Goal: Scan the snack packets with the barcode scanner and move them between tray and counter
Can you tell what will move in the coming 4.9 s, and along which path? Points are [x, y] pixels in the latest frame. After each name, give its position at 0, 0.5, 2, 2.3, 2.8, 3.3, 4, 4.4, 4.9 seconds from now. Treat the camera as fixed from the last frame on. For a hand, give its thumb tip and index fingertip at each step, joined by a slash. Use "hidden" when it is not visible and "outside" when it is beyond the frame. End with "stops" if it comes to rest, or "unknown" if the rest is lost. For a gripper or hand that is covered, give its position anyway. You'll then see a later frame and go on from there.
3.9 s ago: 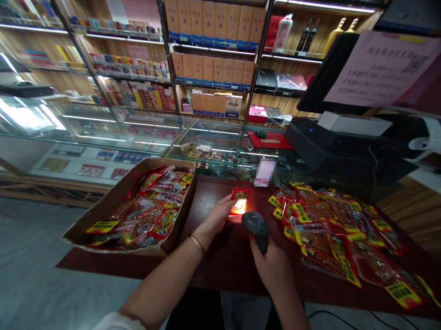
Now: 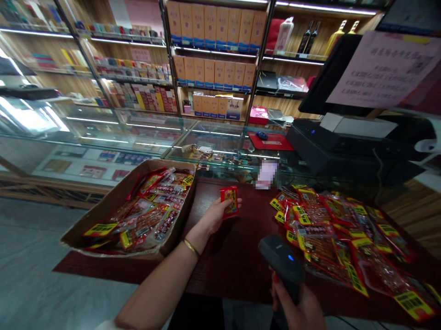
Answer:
black handheld barcode scanner: [283, 261] [283, 264] [283, 265] [257, 236] [266, 244] [264, 243] [262, 241] [263, 244] [270, 249]
small red snack packet: [229, 201] [230, 202] [235, 206] [235, 209] [237, 210] [233, 206] [236, 207] stops
left hand: [233, 199]/[237, 196] [235, 198]/[236, 195] [241, 203]/[243, 200] [241, 206]/[243, 203] [242, 205]/[245, 204] [237, 202]/[241, 198] [242, 205]/[244, 203] stops
right hand: [274, 277]/[274, 298] [276, 280]/[276, 298] [274, 276]/[273, 281] [254, 246]/[253, 247] [262, 256]/[262, 263] unknown

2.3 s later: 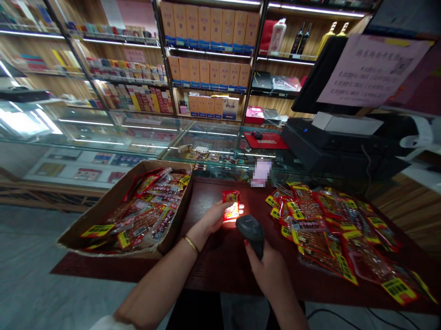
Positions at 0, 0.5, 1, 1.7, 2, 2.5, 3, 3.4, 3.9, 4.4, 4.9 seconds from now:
black handheld barcode scanner: [252, 232] [260, 239] [258, 238] [256, 237] [257, 239] [264, 244] [259, 237] [262, 245] [257, 235] [251, 231] [249, 230]
left hand: [236, 203]/[238, 201] [237, 203]/[240, 201] [233, 199]/[237, 196] [237, 203]/[239, 201] [239, 204]/[241, 202] [238, 201]/[241, 201] [233, 196]/[241, 198] [229, 193]/[239, 198] [222, 188]/[242, 196] [225, 190]/[247, 198] [227, 192]/[248, 200]
right hand: [249, 241]/[249, 243] [256, 250]/[256, 257] unknown

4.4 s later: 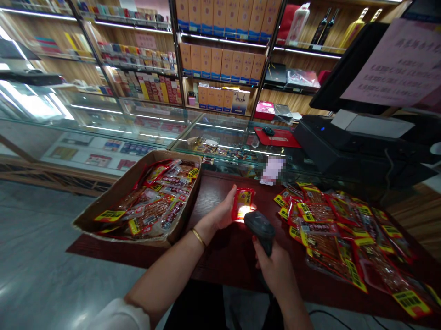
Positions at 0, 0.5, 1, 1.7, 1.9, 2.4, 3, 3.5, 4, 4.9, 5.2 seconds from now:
black handheld barcode scanner: [260, 228] [257, 227] [277, 250] [274, 247] [268, 243] [271, 240] [276, 243] [295, 249] [316, 265] [297, 256] [294, 253]
small red snack packet: [243, 204] [244, 205] [235, 197] [238, 202] [239, 203] [239, 204] [241, 204] [285, 196] [346, 245] stops
left hand: [236, 185]/[257, 195] [237, 187]/[258, 197] [228, 181]/[247, 190] [236, 185]/[248, 196] [238, 186]/[249, 197] [232, 183]/[250, 197] [240, 193]/[248, 198] [290, 205]/[293, 201] [354, 225]/[362, 222] [167, 213]/[171, 205] [184, 182]/[183, 179]
right hand: [256, 237]/[253, 246] [254, 237]/[252, 240] [269, 262]/[271, 278] [265, 256]/[265, 269] [263, 254]/[263, 267] [265, 250]/[265, 257] [269, 253]/[270, 268] [293, 260]/[277, 252] [312, 272]/[296, 263] [288, 265]/[279, 261] [286, 261]/[277, 263]

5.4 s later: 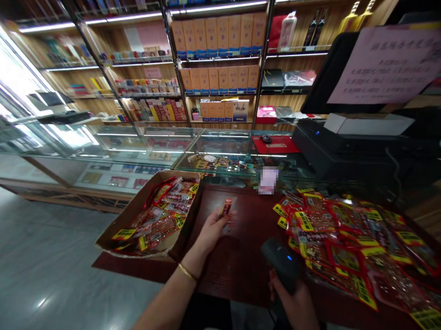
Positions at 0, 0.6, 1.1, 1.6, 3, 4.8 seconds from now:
black handheld barcode scanner: [281, 262] [269, 265] [269, 265] [259, 257] [290, 264] [285, 263]
slim clear snack packet: [227, 208] [230, 215] [231, 217] [232, 220] [296, 200] hidden
left hand: [231, 213]/[230, 209] [221, 207]/[236, 211] [226, 209]/[237, 213] [228, 210]/[241, 217] [298, 209]/[305, 204] [188, 197]/[201, 203]
right hand: [272, 273]/[271, 284] [264, 278]/[268, 296] [263, 278]/[261, 276] [260, 271]/[256, 263] [288, 276]/[278, 270] [277, 272]/[270, 269]

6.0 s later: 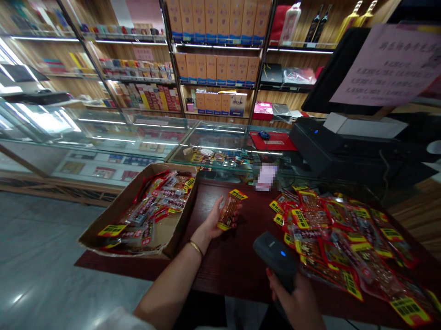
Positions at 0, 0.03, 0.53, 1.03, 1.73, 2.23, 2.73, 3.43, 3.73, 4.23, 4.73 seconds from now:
black handheld barcode scanner: [276, 257] [276, 257] [273, 258] [269, 259] [279, 264] [275, 260] [256, 248] [277, 248] [286, 253] [295, 258] [288, 257]
yellow-edged snack stick packet: [231, 210] [231, 211] [232, 204] [233, 210] [233, 213] [234, 215] [235, 217] [238, 211] [281, 210] hidden hidden
left hand: [225, 197]/[241, 206] [226, 199]/[240, 206] [231, 207]/[234, 198] [229, 198]/[237, 204] [231, 197]/[237, 207] [232, 198]/[237, 207] [235, 201]/[236, 214] [240, 212]/[237, 204] [282, 213]/[281, 203] [306, 212]/[310, 204] unknown
right hand: [268, 269]/[272, 287] [267, 269]/[271, 286] [265, 269]/[270, 287] [266, 273]/[270, 287] [276, 280]/[273, 276] [274, 273]/[270, 269] [257, 258]/[255, 258] [274, 254]/[266, 254] [283, 258]/[274, 256] [291, 264]/[281, 262] [278, 262]/[276, 269]

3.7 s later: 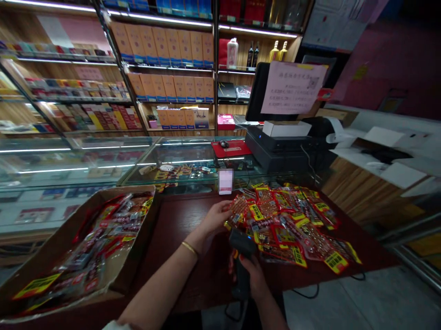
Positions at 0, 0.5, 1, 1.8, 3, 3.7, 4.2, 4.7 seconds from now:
black handheld barcode scanner: [243, 249] [249, 252] [246, 253] [241, 251] [236, 254] [250, 256] stops
slim clear snack packet: hidden hidden hidden [193, 213] [202, 219] [264, 205] hidden hidden
left hand: [237, 213]/[237, 205] [252, 208]/[256, 199] unknown
right hand: [239, 255]/[234, 256] [245, 258]/[240, 260] [238, 261]/[239, 268] [233, 261]/[233, 264] [227, 261]/[225, 265] [243, 264]/[238, 264] unknown

